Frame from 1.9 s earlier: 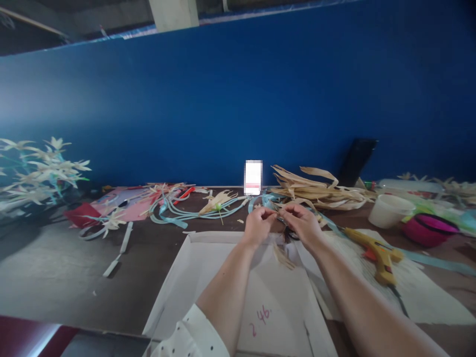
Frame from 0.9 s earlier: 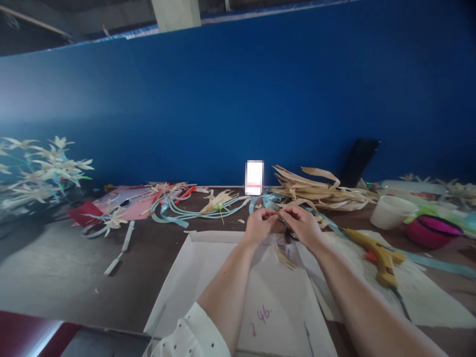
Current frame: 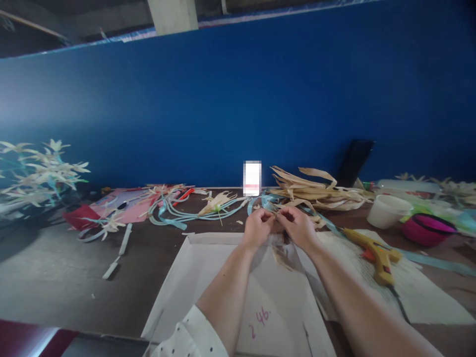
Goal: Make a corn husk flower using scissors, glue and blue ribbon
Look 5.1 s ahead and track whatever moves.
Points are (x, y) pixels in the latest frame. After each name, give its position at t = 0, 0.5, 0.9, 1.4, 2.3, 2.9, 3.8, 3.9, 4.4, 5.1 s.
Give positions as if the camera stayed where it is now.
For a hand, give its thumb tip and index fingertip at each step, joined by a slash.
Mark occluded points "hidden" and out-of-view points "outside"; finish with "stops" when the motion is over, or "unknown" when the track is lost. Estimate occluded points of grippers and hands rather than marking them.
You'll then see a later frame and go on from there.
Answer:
left hand: (274, 217)/(275, 220) (274, 213)/(274, 217) (276, 217)/(276, 219) (276, 217)/(275, 220) (276, 219)/(276, 221) (238, 223)/(237, 222) (246, 215)/(247, 216) (253, 213)/(256, 216) (271, 214)/(271, 213) (272, 215)/(273, 210)

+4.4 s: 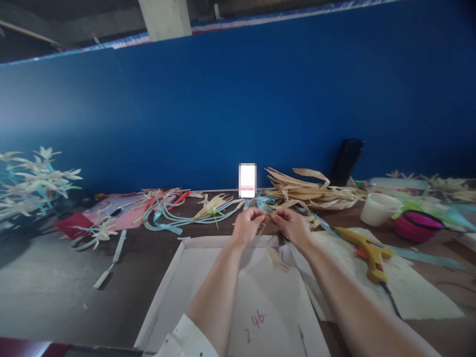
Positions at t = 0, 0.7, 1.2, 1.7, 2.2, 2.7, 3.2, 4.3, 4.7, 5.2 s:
left hand: (265, 216)/(265, 214) (266, 216)/(267, 211) (266, 215)/(267, 210) (267, 215)/(267, 209) (267, 216)/(268, 209) (266, 216)/(267, 210) (268, 217)/(267, 212) (274, 223)/(273, 223) (270, 220)/(270, 224) (270, 219)/(271, 223)

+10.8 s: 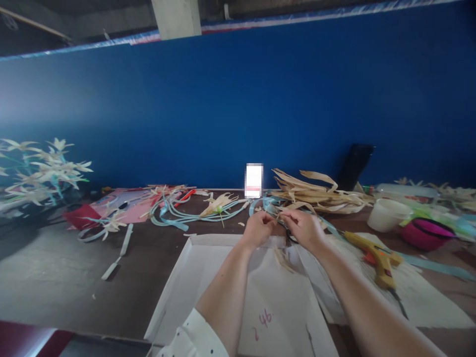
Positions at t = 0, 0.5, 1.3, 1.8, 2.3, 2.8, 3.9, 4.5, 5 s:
right hand: (283, 215)/(279, 215) (290, 210)/(285, 205) (283, 217)/(279, 216) stops

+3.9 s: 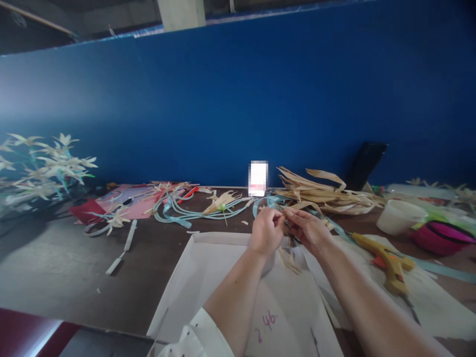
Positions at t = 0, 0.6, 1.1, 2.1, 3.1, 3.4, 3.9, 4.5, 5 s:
small bunch of thin corn husk strips: (284, 213) (282, 213) (283, 215) (288, 215) (297, 211) (294, 212) (291, 212) (290, 212) (294, 210)
left hand: (281, 217)/(283, 220) (280, 217)/(282, 219) (281, 217)/(282, 219) (281, 213)/(283, 215) (297, 223)/(294, 226) (294, 221)/(290, 216) (290, 219)/(290, 217) (288, 218)/(288, 220) (287, 217)/(287, 224)
right hand: (287, 212)/(285, 212) (287, 211)/(283, 213) (287, 211)/(283, 212) (294, 207)/(294, 210) unknown

